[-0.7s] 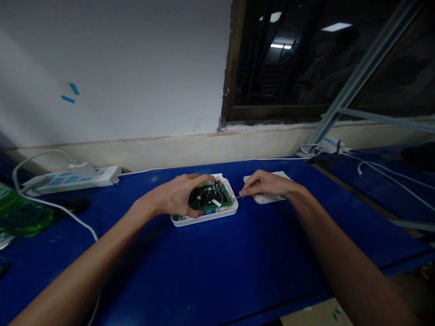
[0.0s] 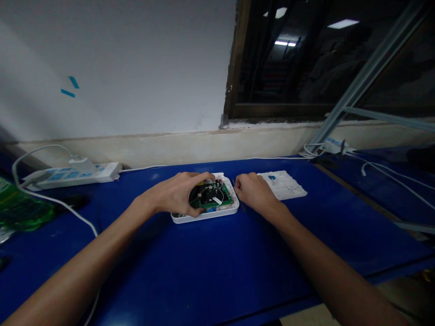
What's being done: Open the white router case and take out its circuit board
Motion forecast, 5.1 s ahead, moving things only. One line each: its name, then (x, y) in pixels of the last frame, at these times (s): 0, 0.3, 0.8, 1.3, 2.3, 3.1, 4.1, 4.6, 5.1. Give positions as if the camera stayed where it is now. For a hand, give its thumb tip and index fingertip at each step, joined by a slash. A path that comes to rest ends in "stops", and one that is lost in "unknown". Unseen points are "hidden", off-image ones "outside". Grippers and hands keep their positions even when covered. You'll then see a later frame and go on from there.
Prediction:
green circuit board: (205, 196) (204, 197) (204, 197) (206, 196) (205, 193) (202, 181) (209, 171) (202, 190) (203, 192)
left hand: (200, 209)/(215, 185) (200, 210)/(214, 185) (200, 210)/(212, 183) (198, 207)/(217, 188) (191, 198)/(200, 191) (196, 190)/(196, 193) (178, 156)/(187, 164) (186, 181)/(189, 163) (189, 177)/(191, 167)
right hand: (237, 187)/(237, 190) (231, 181)/(230, 185) (218, 185)/(213, 182) (219, 184)/(215, 178) (221, 184)/(218, 181) (219, 181)/(215, 166) (221, 183)/(225, 176) (219, 209)/(209, 179) (221, 211)/(210, 176)

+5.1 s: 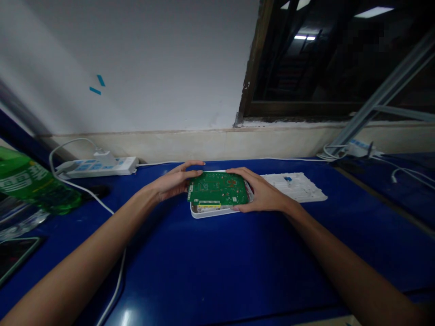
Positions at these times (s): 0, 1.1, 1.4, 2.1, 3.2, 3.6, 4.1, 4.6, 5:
green circuit board: (218, 189) (218, 182) (219, 179) (216, 184) (216, 181) (217, 186) (217, 188) (219, 193) (219, 192)
left hand: (205, 173)/(206, 164) (195, 186)/(207, 175) (208, 180)/(211, 177) (213, 177)/(213, 172) (211, 173)/(211, 171) (213, 176)/(212, 176) (213, 178)/(213, 180) (209, 178)/(209, 181) (204, 194)/(206, 176)
right hand: (236, 210)/(226, 173) (236, 193)/(237, 172) (242, 178)/(235, 174) (238, 177)/(234, 169) (239, 184)/(235, 170) (242, 184)/(241, 175) (236, 182)/(236, 176) (235, 184)/(231, 177) (236, 184)/(235, 178)

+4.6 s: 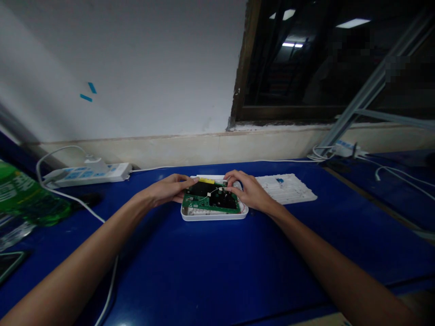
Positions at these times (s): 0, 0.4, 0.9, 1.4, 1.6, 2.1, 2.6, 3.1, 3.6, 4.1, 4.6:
left hand: (202, 182)/(202, 186) (197, 199)/(199, 180) (196, 207)/(202, 174) (199, 207)/(202, 174) (197, 205)/(202, 173) (199, 217)/(205, 181) (194, 215)/(205, 180) (198, 214)/(206, 178) (197, 214)/(206, 178) (198, 214)/(206, 181) (200, 208)/(207, 180)
right hand: (228, 188)/(224, 181) (229, 187)/(228, 181) (229, 187)/(230, 182) (230, 187)/(231, 181) (229, 187)/(230, 181) (229, 187)/(231, 181) (230, 188)/(230, 184) (230, 188)/(230, 183) (229, 189)/(231, 180) (227, 189)/(231, 177) (250, 175)/(252, 174)

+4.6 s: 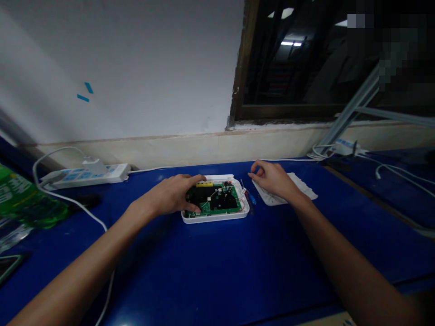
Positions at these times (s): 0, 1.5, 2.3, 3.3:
white router cover: (285, 189) (284, 178) (218, 180) (198, 183)
left hand: (200, 208)/(206, 180) (238, 229)/(245, 211) (202, 170)/(197, 156) (189, 163)/(186, 153)
right hand: (249, 174)/(251, 173) (286, 177)/(284, 175) (244, 168)/(246, 164) (244, 191)/(237, 187)

